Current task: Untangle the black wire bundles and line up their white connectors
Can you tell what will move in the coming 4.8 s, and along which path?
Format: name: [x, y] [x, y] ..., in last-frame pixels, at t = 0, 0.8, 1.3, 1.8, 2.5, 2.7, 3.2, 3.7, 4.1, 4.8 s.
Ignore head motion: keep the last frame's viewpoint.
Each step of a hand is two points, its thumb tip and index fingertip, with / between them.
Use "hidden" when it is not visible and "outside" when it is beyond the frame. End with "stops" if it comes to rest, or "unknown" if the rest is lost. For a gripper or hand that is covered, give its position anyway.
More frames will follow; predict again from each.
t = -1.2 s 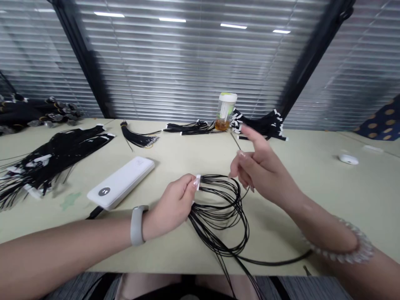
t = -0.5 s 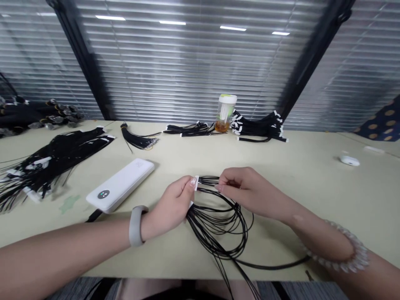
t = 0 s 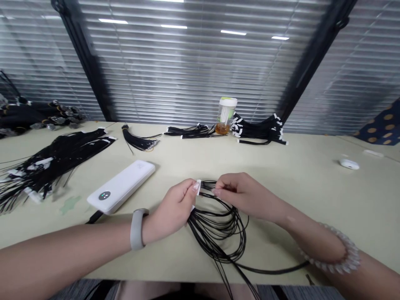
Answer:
looped black wire bundle with white connectors: [217, 218] [215, 211] [217, 209] [215, 205] [217, 207] [217, 208] [217, 209] [217, 210] [217, 211] [218, 213]
left hand: [201, 186]/[193, 202] [195, 183]/[192, 193] [194, 180]/[190, 196] [190, 177]/[189, 192] [193, 178]/[190, 192] [195, 179]/[190, 194] [195, 180]/[191, 193] [194, 180]/[191, 193] [194, 181]/[191, 194] [195, 184]/[191, 196]
right hand: [215, 192]/[223, 201] [222, 179]/[222, 184] [227, 188]/[228, 180] [218, 222]/[243, 234] [204, 216]/[212, 227] [203, 216]/[211, 226] [201, 214]/[214, 227] [203, 217]/[207, 229] [197, 218]/[205, 230] [202, 219]/[209, 229]

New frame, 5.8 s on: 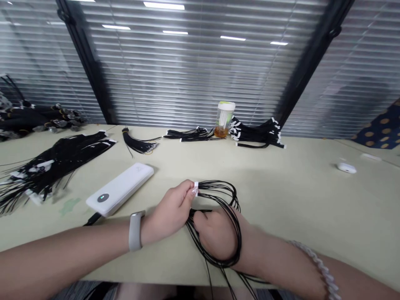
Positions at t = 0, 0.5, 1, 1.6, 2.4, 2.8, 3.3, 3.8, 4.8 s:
looped black wire bundle with white connectors: [215, 218] [215, 212] [213, 204] [205, 188] [191, 177] [184, 174] [183, 172] [211, 189] [219, 192]
left hand: [196, 188]/[191, 201] [195, 182]/[190, 196] [190, 176]/[186, 192] [183, 168]/[182, 180] [185, 172]/[183, 179] [183, 176]/[182, 183] [186, 173]/[182, 180] [186, 168]/[190, 185] [193, 184]/[202, 197]
right hand: [204, 227]/[198, 228] [204, 217]/[203, 223] [232, 182]/[228, 189] [237, 202]/[247, 218] [226, 239]/[241, 243] [211, 253]/[222, 252] [244, 178]/[217, 218] [193, 185]/[196, 198] [126, 155]/[133, 157]

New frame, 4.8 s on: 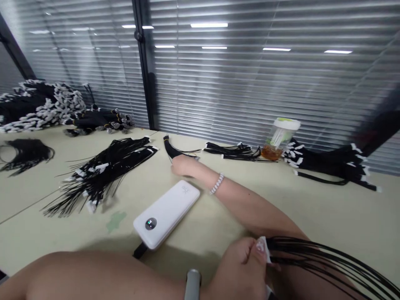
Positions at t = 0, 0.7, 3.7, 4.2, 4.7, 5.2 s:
looped black wire bundle with white connectors: [319, 271] outside outside outside outside outside
single black wire: hidden [255, 68] hidden hidden outside outside
left hand: [267, 240]/[274, 259] [263, 233]/[266, 258] [289, 254]/[277, 259] [285, 250]/[274, 265] [283, 250]/[270, 276] [283, 251]/[269, 278]
right hand: [167, 167]/[174, 170] [250, 96]/[254, 94] unknown

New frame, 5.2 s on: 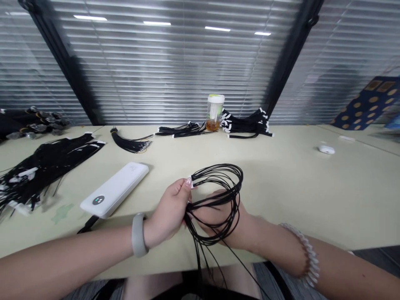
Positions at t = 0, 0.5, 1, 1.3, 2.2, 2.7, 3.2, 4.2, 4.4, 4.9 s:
looped black wire bundle with white connectors: [214, 203] [208, 190] [213, 201] [216, 208] [203, 187] [209, 195] [215, 207] [212, 209] [211, 211] [215, 222]
single black wire: [231, 249] [250, 206] [255, 181] [247, 186] [254, 186] [261, 169] [270, 195] [247, 216] [240, 213] hidden
left hand: [193, 178]/[189, 197] [183, 173]/[185, 188] [187, 176]/[187, 195] [188, 180]/[188, 199] [182, 172]/[185, 181] [186, 173]/[188, 189] [189, 179]/[188, 200] [190, 177]/[187, 197] [190, 176]/[185, 198] [195, 184]/[191, 205]
right hand: [201, 218]/[197, 222] [217, 202]/[212, 204] [261, 150]/[256, 135] [240, 140]/[234, 154] [273, 129]/[276, 142] [299, 119]/[297, 132] [287, 147]/[286, 157] [219, 174]/[225, 185] [216, 170]/[222, 181] [210, 188]/[212, 197]

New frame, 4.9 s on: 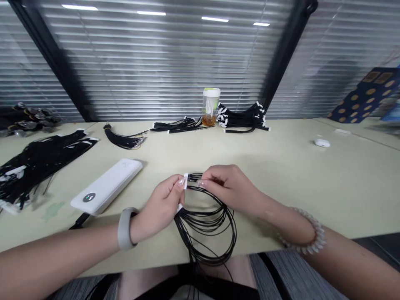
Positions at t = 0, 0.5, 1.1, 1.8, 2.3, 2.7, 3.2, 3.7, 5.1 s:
looped black wire bundle with white connectors: [206, 217] [206, 220] [207, 220] [207, 214] [205, 200] [206, 202] [206, 202] [207, 200] [206, 214]
left hand: [186, 179]/[183, 201] [187, 180]/[184, 202] [189, 181]/[185, 201] [192, 179]/[185, 196] [186, 171]/[183, 187] [187, 172]/[183, 186] [188, 172]/[184, 186] [186, 172]/[182, 187] [190, 176]/[185, 194]
right hand: [202, 183]/[204, 192] [202, 184]/[204, 194] [200, 185]/[204, 196] [201, 183]/[205, 193] [207, 192]/[228, 198] [190, 208]/[202, 223] [191, 208]/[203, 222] [219, 200]/[221, 207] [205, 180]/[209, 191]

